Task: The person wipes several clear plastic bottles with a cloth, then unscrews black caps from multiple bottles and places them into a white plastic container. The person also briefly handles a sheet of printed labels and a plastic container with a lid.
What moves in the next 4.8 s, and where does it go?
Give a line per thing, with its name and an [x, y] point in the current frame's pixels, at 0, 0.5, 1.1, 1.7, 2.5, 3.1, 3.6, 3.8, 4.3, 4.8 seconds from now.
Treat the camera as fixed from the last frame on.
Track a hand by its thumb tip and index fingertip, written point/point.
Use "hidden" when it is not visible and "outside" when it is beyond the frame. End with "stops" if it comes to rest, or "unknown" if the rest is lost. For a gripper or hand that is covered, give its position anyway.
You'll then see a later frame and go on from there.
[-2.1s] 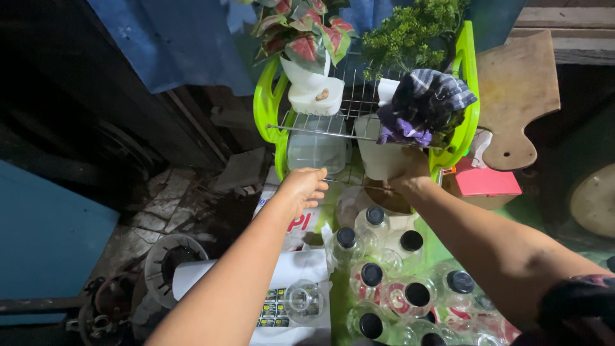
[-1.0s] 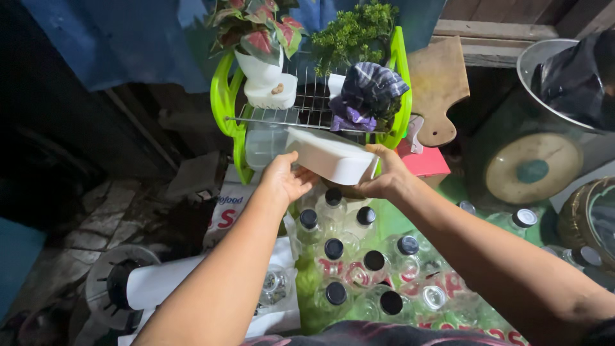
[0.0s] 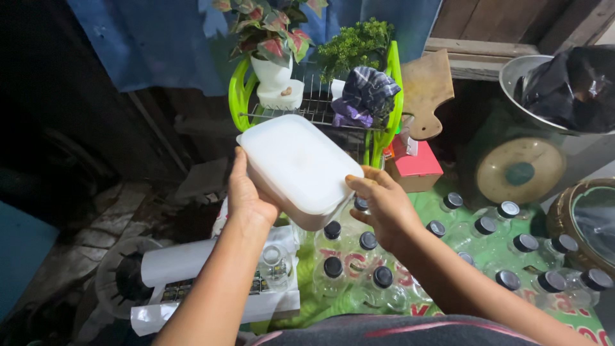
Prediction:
white plastic container: [300, 175] [296, 188] [278, 191] [287, 188] [311, 171] [315, 172] [314, 176] [323, 182] [340, 190] [328, 183]
translucent plastic lid: [300, 162] [276, 266] [328, 119] [322, 108] [310, 107] stops
purple cloth: [351, 113] [351, 113] [351, 113] [351, 113] [351, 113] [361, 117] [370, 101] [385, 88] [319, 167] [350, 170]
dark plaid cloth: [370, 89] [370, 89] [370, 89] [370, 89] [370, 89] [370, 89] [390, 71] [355, 118] stops
left hand: [236, 145]/[264, 138] [233, 154]/[258, 152] [210, 157]/[241, 157] [222, 147]/[253, 148] [250, 130]/[277, 130] [256, 130]/[278, 134] [254, 133]/[282, 137] [262, 138]/[299, 139] [299, 140]/[326, 147] [283, 131]/[315, 135]
right hand: [350, 179]/[353, 171] [361, 180]/[357, 185] [355, 111]/[356, 112] [356, 100]/[352, 102] [384, 103]/[397, 82] [357, 129]/[372, 103] [385, 98]/[388, 90] [403, 81]/[403, 76] [321, 203]/[304, 171] [355, 193]/[350, 167]

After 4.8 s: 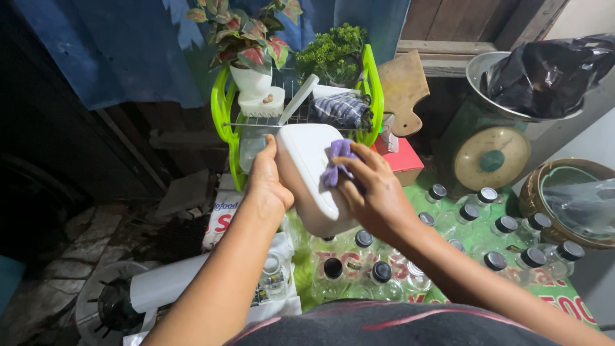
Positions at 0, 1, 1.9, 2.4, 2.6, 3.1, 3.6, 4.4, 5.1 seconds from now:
white plastic container: [315, 179] [344, 191] [339, 155] [364, 172] [394, 170] [394, 194] [408, 234] [485, 340] [481, 333]
purple cloth: [337, 161] [358, 92] [344, 99] stops
left hand: [269, 132]/[300, 134] [291, 141]/[316, 149] [348, 153]/[348, 143] [380, 216]/[388, 215] [412, 211]/[402, 182] [347, 186]/[333, 175] [360, 231]/[344, 216] [438, 330]/[424, 304] [438, 327]/[430, 318]
right hand: [343, 183]/[337, 160] [354, 73]/[358, 72] [382, 107]/[359, 133] [411, 194]/[404, 174] [437, 200]/[428, 180] [459, 209]/[439, 192] [465, 235]/[454, 230] [490, 257]/[498, 232] [491, 255]/[486, 242]

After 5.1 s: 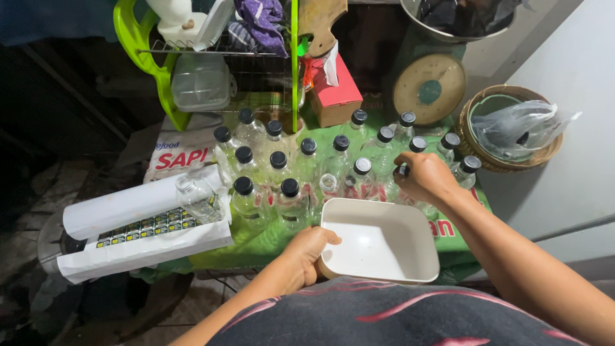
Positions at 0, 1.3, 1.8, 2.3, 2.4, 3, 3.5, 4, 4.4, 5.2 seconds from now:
white plastic container: [379, 241] [378, 240] [376, 238] [374, 236] [374, 238] [375, 238] [371, 237] [366, 229] [367, 231] [372, 235]
black bottle cap: [403, 170] [399, 170] [398, 169] [399, 170] [398, 170] [399, 167] [401, 153] [367, 219] [365, 226] [365, 226]
left hand: [339, 237]/[339, 233] [340, 237]/[340, 230] [338, 236]/[340, 227] [336, 235]/[338, 228] [337, 235]/[339, 228] [337, 235]/[336, 227] [335, 235]/[338, 228] [331, 232]/[336, 228] [329, 233]/[335, 230] [333, 229]/[335, 217]
right hand: [399, 174]/[397, 163] [395, 180]/[393, 158] [396, 180]/[394, 158] [406, 184]/[389, 162] [403, 183]/[388, 161] [400, 174]/[387, 163] [399, 163]/[391, 148] [368, 235]/[360, 213] [370, 178]/[370, 167] [400, 210]/[400, 200]

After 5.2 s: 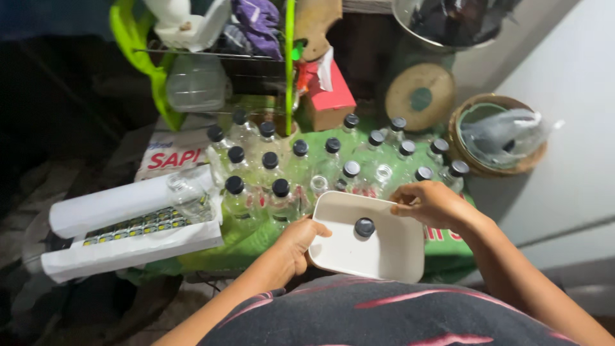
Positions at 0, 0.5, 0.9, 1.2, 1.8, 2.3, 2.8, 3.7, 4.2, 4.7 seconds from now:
white plastic container: [367, 236] [408, 253] [441, 266] [479, 260] [463, 227] [498, 227] stops
black bottle cap: [424, 174] [424, 174] [424, 174] [424, 174] [424, 174] [424, 174] [422, 187] [490, 191] [500, 194] [467, 232]
left hand: [329, 231]/[330, 220] [354, 212]/[361, 220] [367, 217]/[369, 226] [409, 223]/[408, 230] [435, 234]/[429, 235] [427, 218]/[423, 216] [422, 214]/[417, 210] [476, 231]/[445, 186] [437, 233]/[413, 194] [425, 232]/[401, 192]
right hand: [394, 212]/[394, 203] [452, 252]/[453, 239] [485, 278]/[487, 273] [527, 279]/[525, 273] [501, 256]/[495, 245] [504, 194]/[507, 180] [425, 194]/[422, 178] [478, 207]/[479, 181] [485, 206]/[487, 186] [462, 239]/[459, 228]

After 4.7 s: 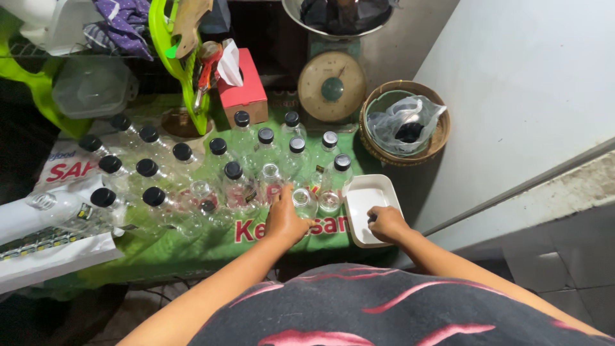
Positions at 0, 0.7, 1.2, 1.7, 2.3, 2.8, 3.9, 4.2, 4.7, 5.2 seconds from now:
black bottle cap: [373, 218] [365, 229] stops
black bottle cap: [342, 162] [342, 162] [342, 162] [347, 171] [343, 174] [379, 203] [372, 237] stops
left hand: [315, 224]/[290, 186] [310, 224]/[287, 190] [317, 221]/[291, 186] [342, 195]/[329, 159] [340, 189]/[334, 176] [340, 195]/[334, 179] [333, 181]/[321, 153] [327, 166]/[312, 134] [323, 172]/[310, 141] [329, 171]/[315, 144]
right hand: [370, 226]/[370, 215] [365, 236]/[364, 224] [351, 175]/[354, 148] [340, 184]/[343, 166] [341, 186]/[339, 168] [374, 214]/[378, 200] [371, 194]/[373, 185] [333, 146]/[341, 130] [321, 147]/[330, 133] [327, 151]/[319, 132]

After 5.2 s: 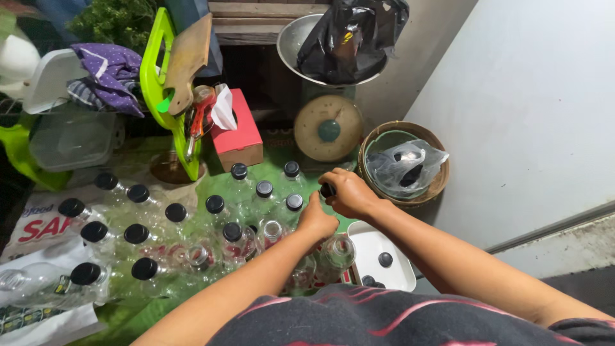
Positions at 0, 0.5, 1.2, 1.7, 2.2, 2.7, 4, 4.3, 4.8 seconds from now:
black bottle cap: [328, 189] [349, 186] [383, 264] [380, 269] [367, 261] stops
black bottle cap: [294, 202] [294, 202] [294, 202] [294, 202] [294, 202] [299, 194] [332, 179] [387, 192] [411, 242]
left hand: [333, 222]/[316, 191] [334, 226]/[317, 196] [329, 232]/[312, 204] [325, 234]/[306, 206] [302, 216]/[282, 189] [300, 206]/[280, 183] [311, 200]/[299, 171] [357, 206]/[360, 177] [391, 238]/[395, 215]
right hand: [331, 202]/[322, 182] [344, 199]/[344, 177] [381, 278]/[382, 260] [380, 281]/[379, 261] [344, 199]/[347, 191] [297, 206]/[299, 185] [326, 188]/[324, 172] [376, 202]/[375, 185] [406, 251]/[403, 236]

